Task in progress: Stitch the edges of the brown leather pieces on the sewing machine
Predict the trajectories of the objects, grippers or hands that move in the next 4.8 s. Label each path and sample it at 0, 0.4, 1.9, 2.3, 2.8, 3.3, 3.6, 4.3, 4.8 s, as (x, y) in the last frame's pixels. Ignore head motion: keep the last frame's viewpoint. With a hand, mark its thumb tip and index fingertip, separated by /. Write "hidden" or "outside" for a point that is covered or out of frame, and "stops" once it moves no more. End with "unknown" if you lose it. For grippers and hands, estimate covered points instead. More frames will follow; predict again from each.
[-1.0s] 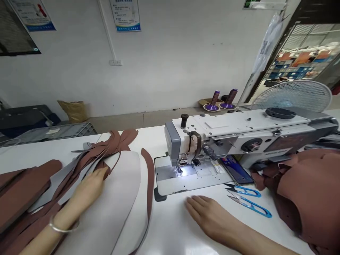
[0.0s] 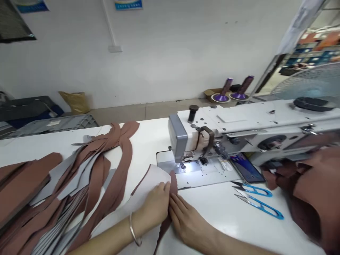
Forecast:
brown leather panel with grey backing: (139, 205) (158, 203) (171, 211) (171, 214) (170, 215) (171, 213) (170, 214) (169, 209) (170, 209)
curved brown leather strip: (168, 216) (177, 211) (186, 201) (186, 201) (185, 204) (186, 202) (185, 204) (186, 208) (188, 208)
left hand: (161, 200)/(170, 184) (171, 193)/(177, 176) (180, 177)/(183, 171) (181, 177)/(183, 171) (180, 179)/(187, 175) (183, 176)/(187, 174) (182, 179)/(186, 173) stops
right hand: (172, 218)/(166, 205) (179, 201)/(175, 192) (184, 195)/(180, 187) (183, 193)/(179, 185) (184, 196)/(180, 186) (184, 192)/(181, 185) (185, 195)/(181, 188) (184, 190)/(181, 185) (187, 187)/(182, 181)

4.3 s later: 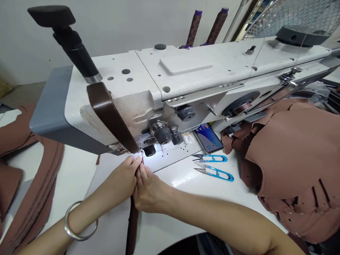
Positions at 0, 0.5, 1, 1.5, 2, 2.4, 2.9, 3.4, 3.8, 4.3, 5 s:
brown leather panel with grey backing: (112, 220) (110, 221) (114, 220) (112, 223) (110, 198) (111, 186) (111, 183) (103, 173) (102, 172) (103, 169) (103, 165)
curved brown leather strip: (133, 212) (135, 213) (137, 204) (137, 226) (134, 221) (131, 215) (129, 215) (130, 214) (135, 207) (140, 196) (137, 202)
left hand: (129, 172)/(142, 160) (132, 171)/(142, 162) (130, 173)/(142, 161) (129, 181)/(141, 166) (131, 177)/(143, 170) (134, 169)/(142, 167) (131, 173)/(142, 159) (127, 170)/(138, 157) (130, 168)/(138, 157) (132, 166)/(139, 162) (132, 168)/(136, 166)
right hand: (135, 184)/(134, 178) (137, 181)/(134, 174) (138, 181)/(135, 174) (139, 190)/(135, 183) (137, 189)/(135, 180) (137, 187)/(134, 179) (135, 186)/(133, 178) (137, 186)/(136, 180) (140, 178)/(140, 175) (144, 172)/(143, 169) (139, 187)/(135, 175)

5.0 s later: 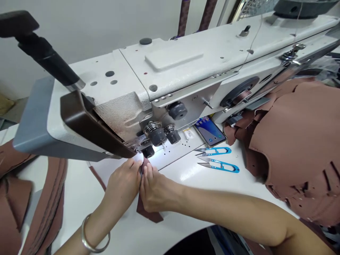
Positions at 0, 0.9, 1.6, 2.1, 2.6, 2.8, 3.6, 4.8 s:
brown leather panel with grey backing: (106, 170) (111, 173) (113, 177) (113, 173) (112, 167) (113, 166) (113, 166) (94, 147)
curved brown leather strip: (143, 202) (140, 185) (137, 193) (137, 183) (135, 192) (135, 191) (136, 183) (130, 192)
left hand: (135, 169)/(139, 167) (135, 169)/(140, 161) (137, 164)/(141, 161) (137, 168)/(142, 167) (139, 161)/(143, 166) (136, 165)/(137, 174) (136, 164)/(138, 168) (118, 177)/(126, 166)
right hand: (143, 187)/(139, 176) (141, 193)/(138, 182) (135, 192)/(134, 182) (138, 196)/(134, 183) (137, 187)/(133, 176) (136, 185)/(133, 175) (139, 181)/(132, 169) (136, 193)/(126, 189)

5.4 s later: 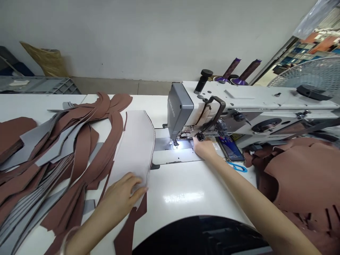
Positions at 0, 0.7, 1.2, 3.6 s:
curved brown leather strip: (139, 209) (146, 206) (143, 209) (139, 196)
blue thread snips: (237, 167) (233, 176) (191, 177) hidden
left hand: (142, 185)/(141, 188) (146, 177)/(140, 181) (148, 179)/(145, 178) (135, 176)/(143, 168)
right hand: (198, 143)/(196, 141) (243, 182)/(237, 175) (197, 182)/(188, 171) (201, 143)/(203, 141)

